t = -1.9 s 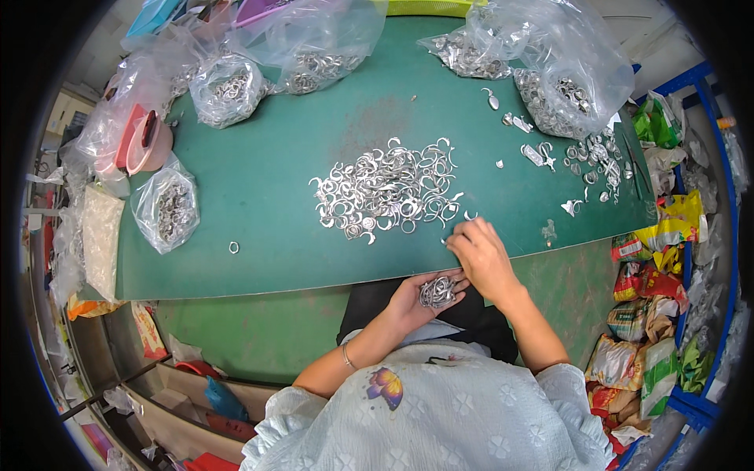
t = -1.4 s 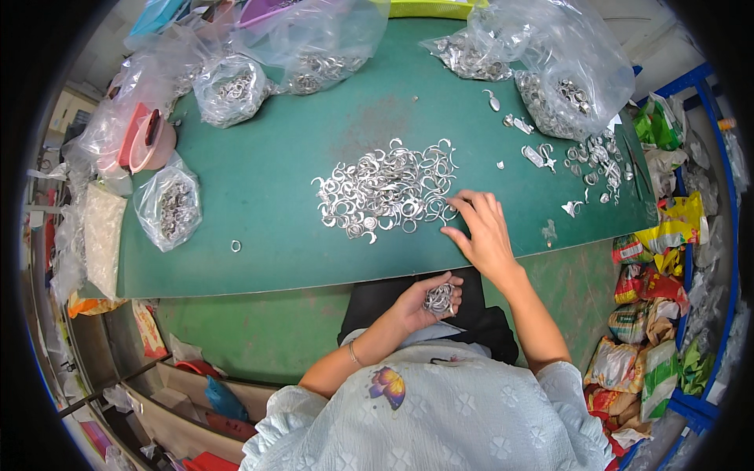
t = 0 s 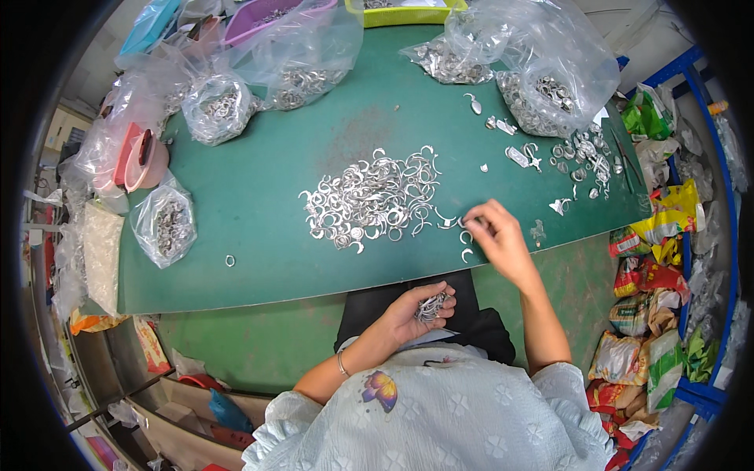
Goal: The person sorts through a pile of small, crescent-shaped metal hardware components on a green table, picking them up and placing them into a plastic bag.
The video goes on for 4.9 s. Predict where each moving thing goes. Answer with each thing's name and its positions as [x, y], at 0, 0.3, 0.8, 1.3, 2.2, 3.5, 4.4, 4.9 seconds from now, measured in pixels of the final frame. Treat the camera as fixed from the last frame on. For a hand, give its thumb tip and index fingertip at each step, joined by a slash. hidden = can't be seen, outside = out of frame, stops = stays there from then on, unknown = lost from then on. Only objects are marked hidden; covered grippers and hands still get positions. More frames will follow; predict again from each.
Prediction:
handful of curved silver metal parts: [430, 309] [431, 308] [425, 307] [395, 287] [421, 299] [387, 209] [400, 222] [402, 224]
small silver metal piece: [462, 223] [457, 223] [456, 195] outside hidden hidden hidden hidden
left hand: [441, 283]/[449, 294] [441, 283]/[449, 293] [435, 281]/[443, 291] [398, 258]/[406, 266] [426, 275]/[433, 282] [357, 186]/[391, 159] [369, 195]/[410, 178] [395, 205]/[400, 184]
right hand: [472, 225]/[473, 223] [459, 227]/[465, 222] [464, 199]/[467, 208] outside [579, 205]/[584, 195] [439, 221]/[440, 190] [411, 195]/[413, 188] [455, 176]/[454, 172]

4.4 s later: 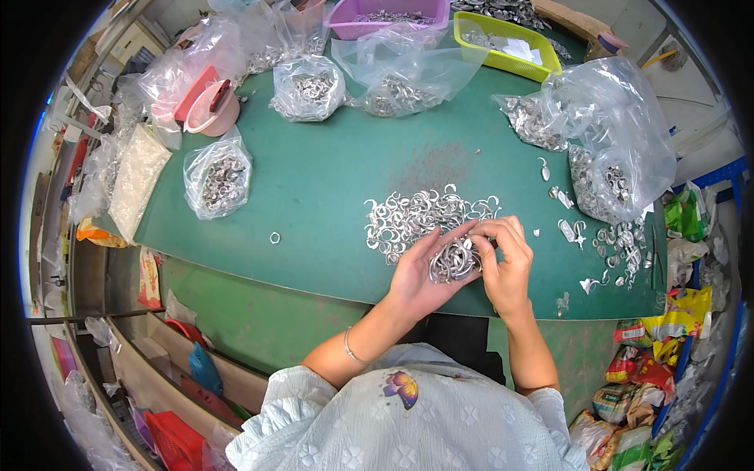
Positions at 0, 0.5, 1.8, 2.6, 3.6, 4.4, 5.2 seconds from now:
handful of curved silver metal parts: [454, 260] [453, 261] [466, 265] [449, 283] [466, 287] [451, 275] [394, 174]
clear plastic bag of metal parts: [403, 80] [403, 80] [403, 80] [403, 80] [403, 80] [403, 80] [416, 101]
small curved silver metal piece: hidden hidden [497, 257] [615, 285] [606, 302] stops
left hand: [435, 227]/[474, 223] [454, 242]/[461, 224] [459, 241]/[479, 226] [452, 256]/[463, 254] [450, 259]/[485, 249] [450, 248]/[464, 246] [395, 143]/[411, 147]
right hand: [473, 240]/[477, 235] [515, 235]/[515, 232] [501, 261]/[498, 246] [613, 285]/[612, 285] [481, 285]/[480, 266] [451, 264]/[451, 246] [433, 153]/[425, 142]

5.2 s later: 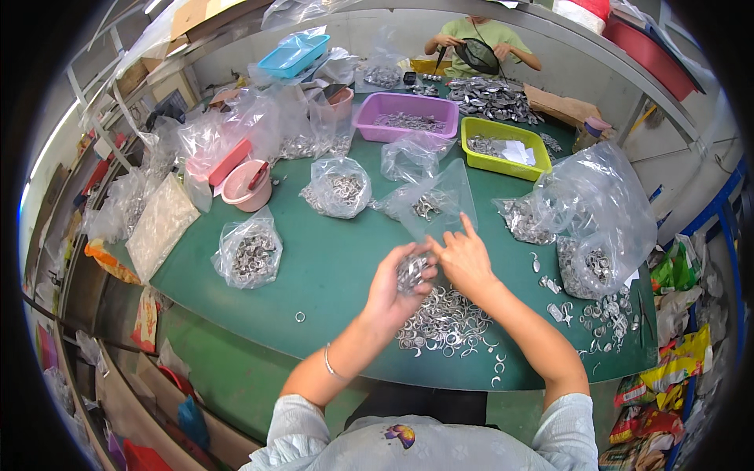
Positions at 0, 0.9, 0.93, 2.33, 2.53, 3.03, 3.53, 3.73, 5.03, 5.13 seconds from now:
clear plastic bag of metal parts: [429, 206] [426, 221] [425, 220] [436, 223] stops
pile of crescent-shaped metal parts: [445, 320] [445, 320] [445, 320] [436, 310] [435, 312] [442, 307] [435, 308] [431, 306] [403, 308] [400, 308]
left hand: [414, 246]/[427, 250] [400, 216]/[390, 206] [399, 219]/[393, 213] [421, 338]/[434, 316] [401, 349]/[411, 332] [421, 350]/[427, 338] [422, 377]/[434, 367] [401, 353]/[404, 339] [379, 375]/[388, 369] [356, 362]/[361, 355]
right hand: [443, 254]/[436, 243] [469, 221]/[470, 218] [470, 218]/[465, 222] [440, 346]/[438, 319] [462, 342]/[457, 328] [445, 315]/[443, 304] [433, 312]/[434, 304] [451, 311]/[453, 308] [395, 318]/[394, 313] [400, 317]/[399, 312]

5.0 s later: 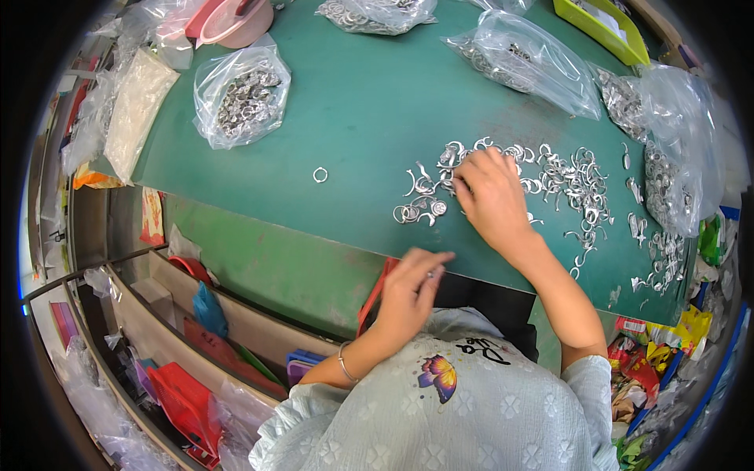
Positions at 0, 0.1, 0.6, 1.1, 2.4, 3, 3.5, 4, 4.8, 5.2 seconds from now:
small bunch of silver metal hooks: hidden hidden hidden [388, 172] [378, 170] [370, 180] [384, 199] [379, 203] [385, 200] [392, 261]
silver crescent metal piece: hidden hidden hidden [499, 153] [435, 168] [427, 155] [483, 125] [473, 135] [539, 67] hidden
left hand: [435, 264]/[447, 255] [403, 243]/[411, 233] [416, 200]/[404, 184] [395, 172]/[394, 169] [385, 168]/[384, 163] [363, 145]/[373, 162] [377, 172]/[386, 173] [371, 184]/[376, 179] [379, 172]/[387, 163] [384, 249]/[398, 221]
right hand: [461, 182]/[461, 175] [469, 182]/[470, 174] [493, 191]/[491, 177] [491, 166]/[490, 158] [445, 175]/[434, 169] [433, 167]/[430, 156] [480, 117]/[464, 109] [477, 121]/[463, 113] [545, 63]/[530, 55] [485, 226]/[483, 207]

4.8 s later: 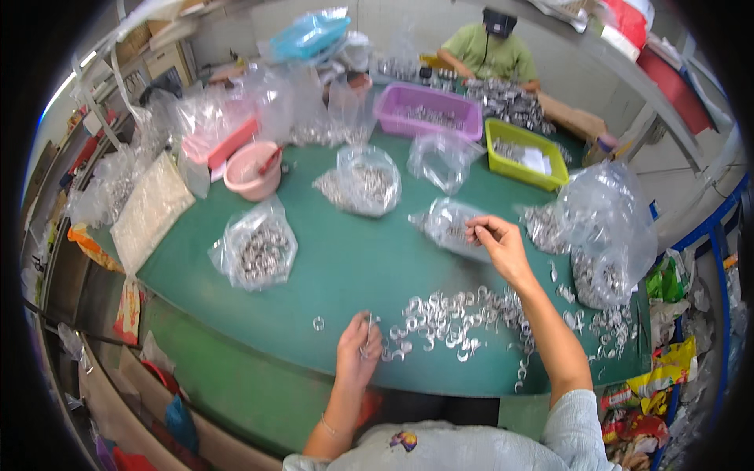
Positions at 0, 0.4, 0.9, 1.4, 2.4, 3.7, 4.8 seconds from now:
pile of crescent-shaped metal parts: [463, 319] [463, 319] [457, 322] [470, 321] [489, 321] [475, 322] [475, 322]
small bunch of silver metal hooks: [368, 341] [375, 385] [405, 409] [432, 428] [458, 417] [452, 415] [448, 417]
left hand: [362, 322]/[368, 315] [369, 376]/[378, 356] [438, 423]/[443, 431] [447, 411]/[461, 416] [471, 396]/[483, 403] [461, 393]/[482, 397] [460, 401]/[472, 403]
right hand: [476, 228]/[466, 224] [443, 353]/[440, 340] [406, 367]/[401, 345] [488, 331]/[494, 305] [504, 351]/[509, 342] [486, 340]/[489, 331] [454, 330]/[452, 322]

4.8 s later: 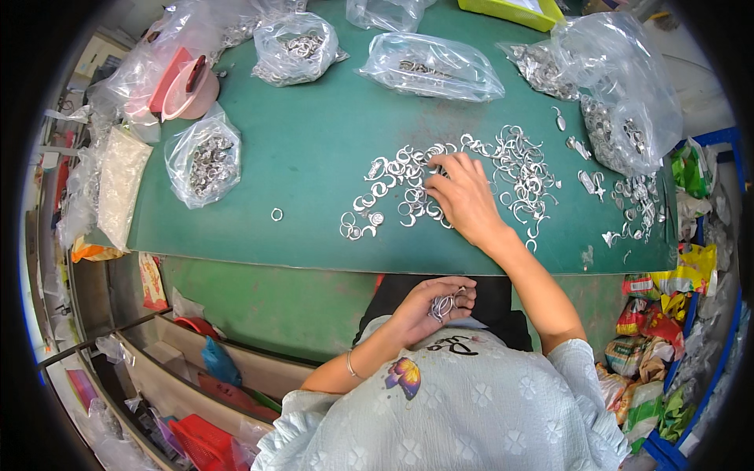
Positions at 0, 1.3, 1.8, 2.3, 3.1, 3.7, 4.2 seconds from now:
small bunch of silver metal hooks: [444, 305] [452, 277] [490, 271] [497, 249] [497, 259] [490, 261] hidden
left hand: [455, 284]/[471, 285] [456, 236]/[467, 251] [503, 238]/[520, 248] [499, 214]/[517, 222] [507, 226]/[519, 242] [501, 229]/[509, 243] unknown
right hand: [436, 193]/[431, 183] [533, 208]/[532, 191] [523, 162]/[525, 153] [537, 192]/[543, 184] [522, 183]/[524, 176] [535, 173]/[538, 173] [535, 173]/[537, 162]

